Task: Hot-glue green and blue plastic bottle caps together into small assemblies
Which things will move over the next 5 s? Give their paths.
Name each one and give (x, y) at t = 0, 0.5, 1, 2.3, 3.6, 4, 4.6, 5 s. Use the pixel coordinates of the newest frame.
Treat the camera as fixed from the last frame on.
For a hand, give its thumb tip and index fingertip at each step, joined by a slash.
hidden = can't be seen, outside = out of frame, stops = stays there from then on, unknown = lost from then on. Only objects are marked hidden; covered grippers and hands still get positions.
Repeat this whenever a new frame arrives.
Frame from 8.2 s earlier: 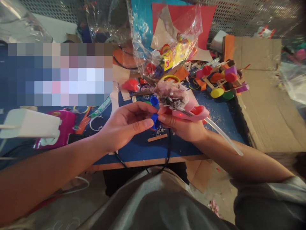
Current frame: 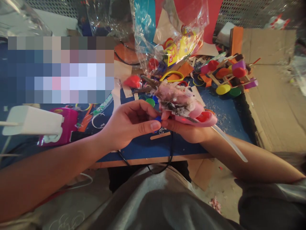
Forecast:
blue plastic bottle cap: (158, 120) (158, 119) (157, 119) (154, 115) (156, 118) (155, 115) (157, 120) (159, 123)
pink hot glue gun: (185, 109) (191, 101) (186, 108) hidden (186, 101) (191, 98) (188, 106) (196, 97)
left hand: (164, 139)/(155, 119) (162, 133)/(154, 114) (163, 139)/(154, 115) (165, 131)/(154, 110) (163, 140)/(156, 113) (161, 134)/(158, 108) (162, 138)/(158, 116) (162, 126)/(161, 115)
right hand: (152, 128)/(166, 125) (158, 118)/(160, 112) (153, 120)/(165, 121) unknown

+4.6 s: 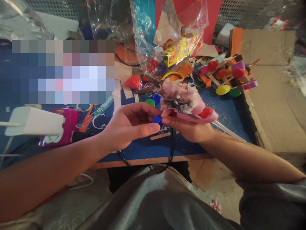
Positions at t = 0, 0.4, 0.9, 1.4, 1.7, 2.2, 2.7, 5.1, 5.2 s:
pink hot glue gun: (187, 107) (196, 98) (189, 107) (193, 102) (194, 99) (187, 106) (183, 108) (183, 109) (182, 112)
left hand: (161, 138)/(158, 117) (162, 126)/(161, 116) (160, 142)/(157, 115) (159, 132)/(154, 114) (158, 130)/(155, 111) (163, 144)/(155, 118) (163, 143)/(154, 119) (163, 137)/(152, 115) (162, 135)/(152, 115)
right hand: (155, 122)/(161, 120) (170, 112)/(165, 113) (156, 126)/(161, 116) (159, 115)/(167, 113) (171, 106)/(165, 111) (154, 125)/(161, 122) (152, 128)/(163, 123) (151, 131)/(163, 123) (151, 135)/(165, 127)

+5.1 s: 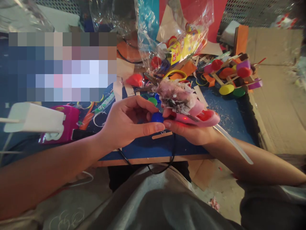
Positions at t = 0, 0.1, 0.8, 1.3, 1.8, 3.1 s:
blue plastic bottle cap: (157, 118) (157, 117) (159, 118) (161, 122) (160, 115) (163, 123)
pink hot glue gun: (187, 108) (187, 110) (191, 107) (193, 106) (197, 99) hidden
left hand: (166, 136)/(155, 114) (165, 135)/(155, 114) (164, 140)/(158, 113) (164, 134)/(159, 116) (160, 124)/(158, 107) (166, 145)/(160, 120)
right hand: (154, 130)/(166, 122) (153, 134)/(168, 126) (155, 121)/(163, 116) (159, 122)/(167, 120) (165, 115)/(162, 107) unknown

